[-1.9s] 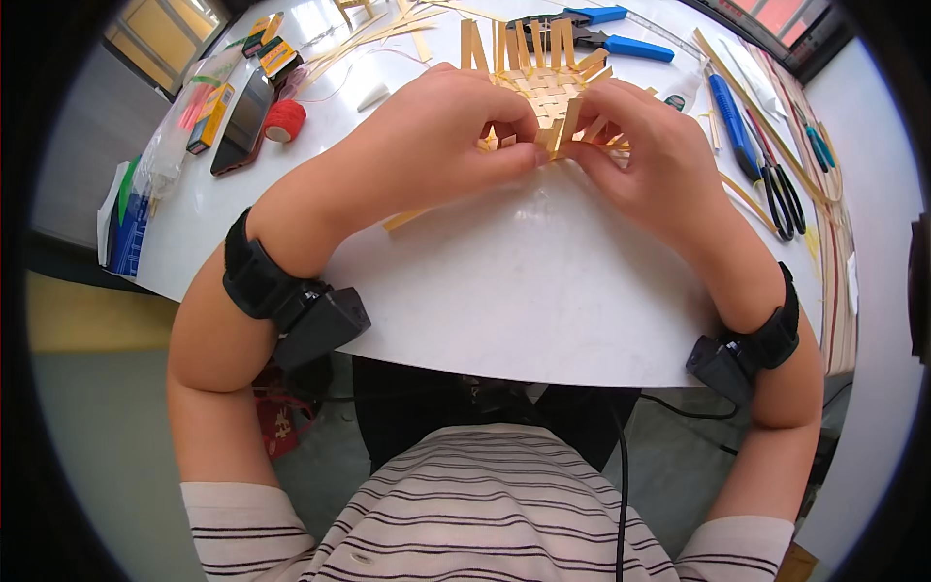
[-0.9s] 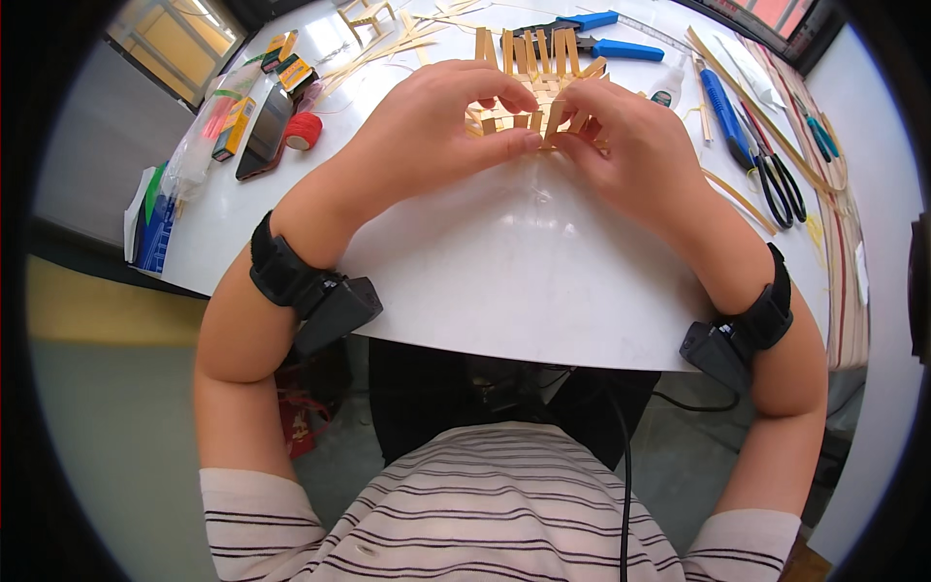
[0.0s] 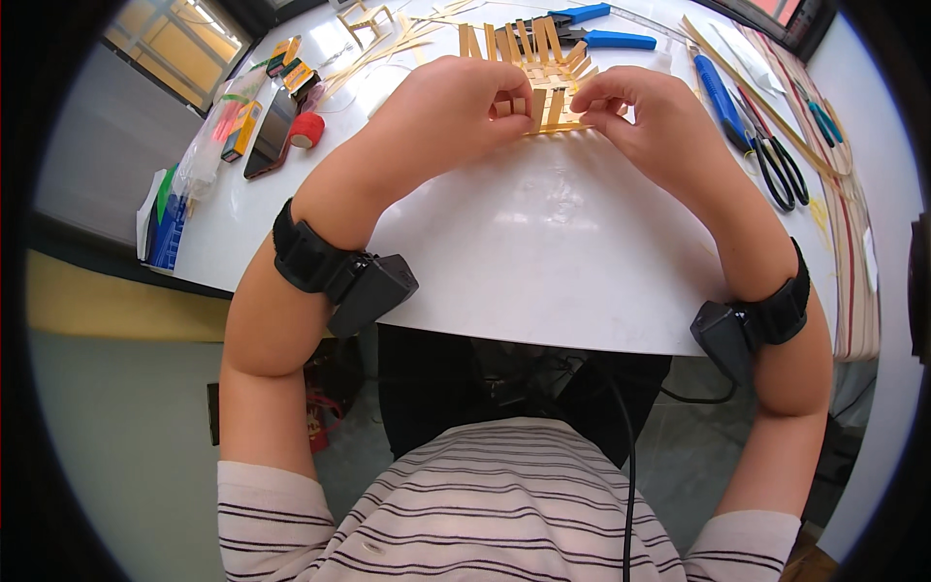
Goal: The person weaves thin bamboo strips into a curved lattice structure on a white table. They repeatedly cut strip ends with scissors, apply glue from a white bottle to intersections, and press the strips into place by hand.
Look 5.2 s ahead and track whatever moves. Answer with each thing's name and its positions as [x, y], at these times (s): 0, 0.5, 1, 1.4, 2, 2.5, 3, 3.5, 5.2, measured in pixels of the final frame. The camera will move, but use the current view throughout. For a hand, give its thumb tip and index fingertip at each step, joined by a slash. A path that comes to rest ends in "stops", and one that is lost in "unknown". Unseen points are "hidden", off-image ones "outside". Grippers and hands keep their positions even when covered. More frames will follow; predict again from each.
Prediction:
black-handled scissors: [775, 159] [775, 159] [775, 159] [775, 159] [775, 159] [775, 159] [770, 160] [741, 80] [588, 163]
left hand: [521, 121]/[516, 115] [524, 125]/[514, 113] [530, 103]/[524, 91] [525, 102]/[520, 87] [522, 104]/[514, 93] [522, 104]/[514, 95] [529, 103]/[522, 95] stops
right hand: [590, 113]/[586, 109] [590, 123]/[582, 120] [592, 120]/[583, 119] [591, 108]/[586, 96] [752, 106]/[759, 98] [758, 135]/[763, 115] [778, 176]/[772, 139] [787, 139]/[720, 72] [623, 197]/[611, 149]

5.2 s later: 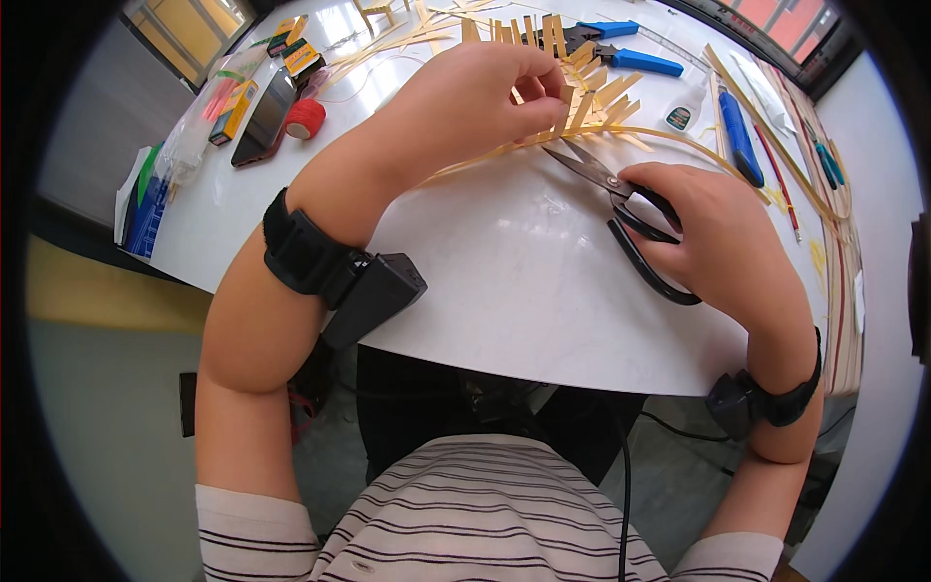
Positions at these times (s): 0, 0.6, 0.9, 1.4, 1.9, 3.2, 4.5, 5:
black-handled scissors: [626, 201] [849, 130] [786, 162] [771, 174] hidden [677, 209] [614, 210] [611, 208]
right hand: [641, 230]/[634, 180] [829, 146]/[826, 99] [781, 161]/[780, 134] [774, 155]/[778, 134] [722, 61]/[710, 38] [672, 248]/[668, 190] [626, 234]/[635, 195] [617, 237]/[634, 200]

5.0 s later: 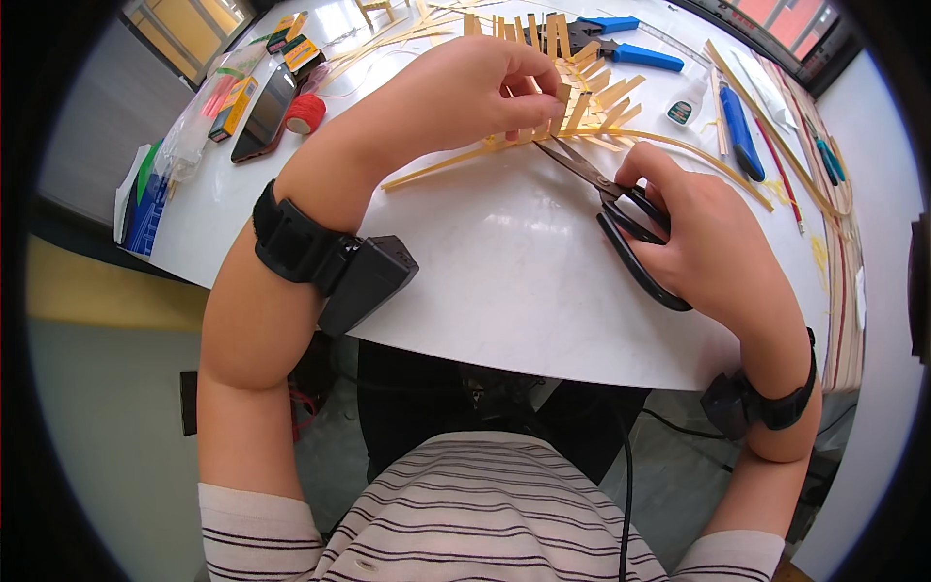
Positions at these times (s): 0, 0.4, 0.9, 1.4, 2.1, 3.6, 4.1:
black-handled scissors: [615, 199] [614, 200] [614, 199] [615, 200] [615, 198] [617, 207] [796, 141]
right hand: [620, 231]/[637, 194] [619, 232]/[635, 192] [621, 225]/[633, 189] [614, 228]/[635, 192] [611, 228]/[634, 188] [616, 244]/[637, 203] [789, 151]/[795, 129]

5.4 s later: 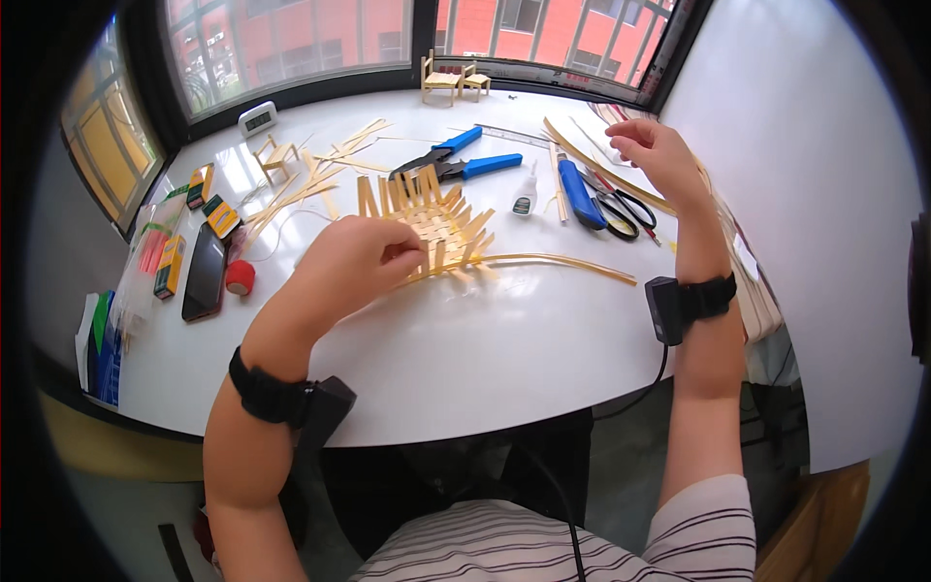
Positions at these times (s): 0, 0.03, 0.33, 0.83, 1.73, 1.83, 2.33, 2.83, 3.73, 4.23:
woven bamboo lattice: [432, 226] [433, 226] [432, 231] [423, 230] [419, 226] [413, 229] [457, 232] [450, 232] [438, 231] [437, 233]
white conical glue cap: [308, 255] [308, 255] [308, 255] [308, 255] [308, 255] [308, 255] [308, 255] [391, 212] [550, 150] [545, 154]
left hand: [416, 261]/[410, 254] [414, 262]/[408, 256] [402, 263]/[399, 259] [398, 263]/[394, 261] [457, 279]/[456, 279] [454, 283]/[453, 283] [445, 260]/[448, 259] [448, 264]/[450, 239] [425, 265]/[423, 257] [424, 266]/[418, 258]
right hand: [613, 145]/[608, 140] [615, 144]/[609, 139] [617, 161]/[616, 159] [617, 160]/[615, 157] [624, 160]/[615, 154] [558, 157]/[549, 145] [354, 231]/[341, 221] [332, 264]/[329, 251] [553, 145]/[550, 141] [548, 145]/[545, 144]

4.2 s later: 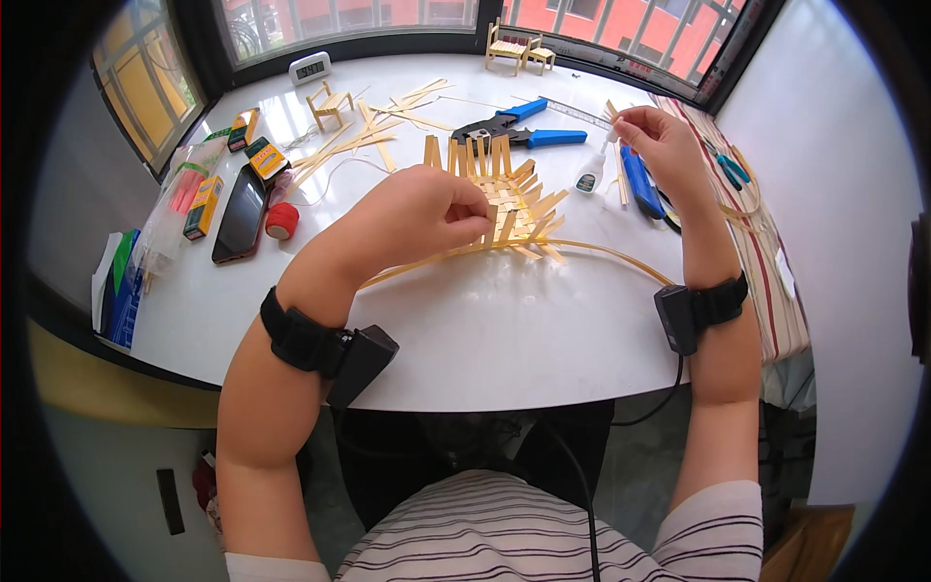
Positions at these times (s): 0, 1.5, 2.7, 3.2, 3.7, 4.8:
white conical glue cap: [612, 134] [603, 151] stops
wide flat bamboo strip: hidden hidden [655, 145] [687, 110] [680, 87] [639, 146]
right hand: [616, 125]/[612, 124] [596, 165]/[598, 156] [697, 185]/[697, 179] [705, 157]/[699, 157] [709, 145]/[704, 135] [694, 142]/[689, 131]

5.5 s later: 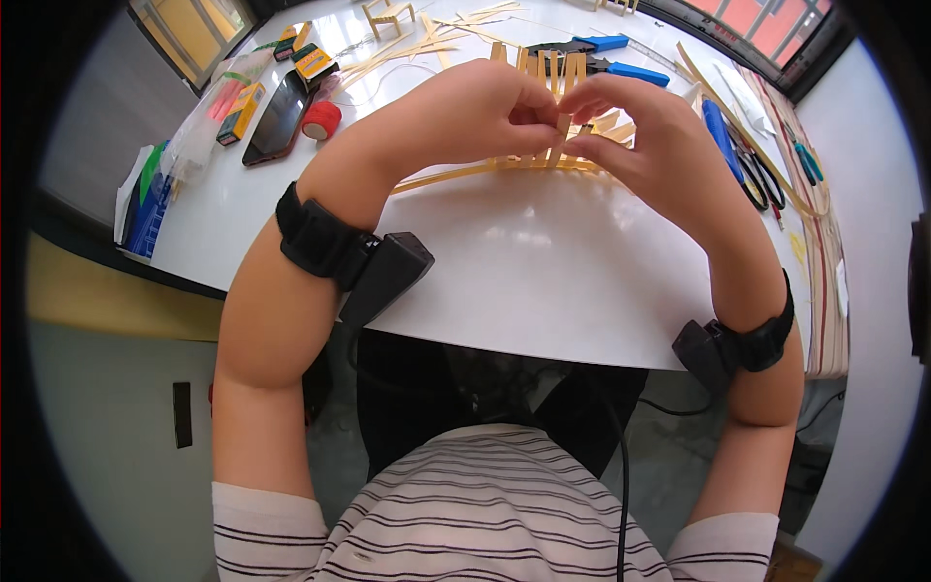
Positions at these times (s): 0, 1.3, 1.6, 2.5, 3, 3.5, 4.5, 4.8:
left hand: [545, 141]/[540, 135] [552, 140]/[535, 123] [553, 140]/[540, 120] [560, 127]/[555, 116] [557, 131]/[568, 109] [551, 137]/[557, 122] [582, 135]/[563, 122] [586, 152]/[560, 137]
right hand: [572, 143]/[579, 114] [566, 148]/[576, 134] [572, 138]/[581, 126] [594, 156]/[590, 150] [595, 157]/[589, 156] [597, 161]/[589, 160] [590, 155]/[586, 155] [590, 157]/[588, 156]

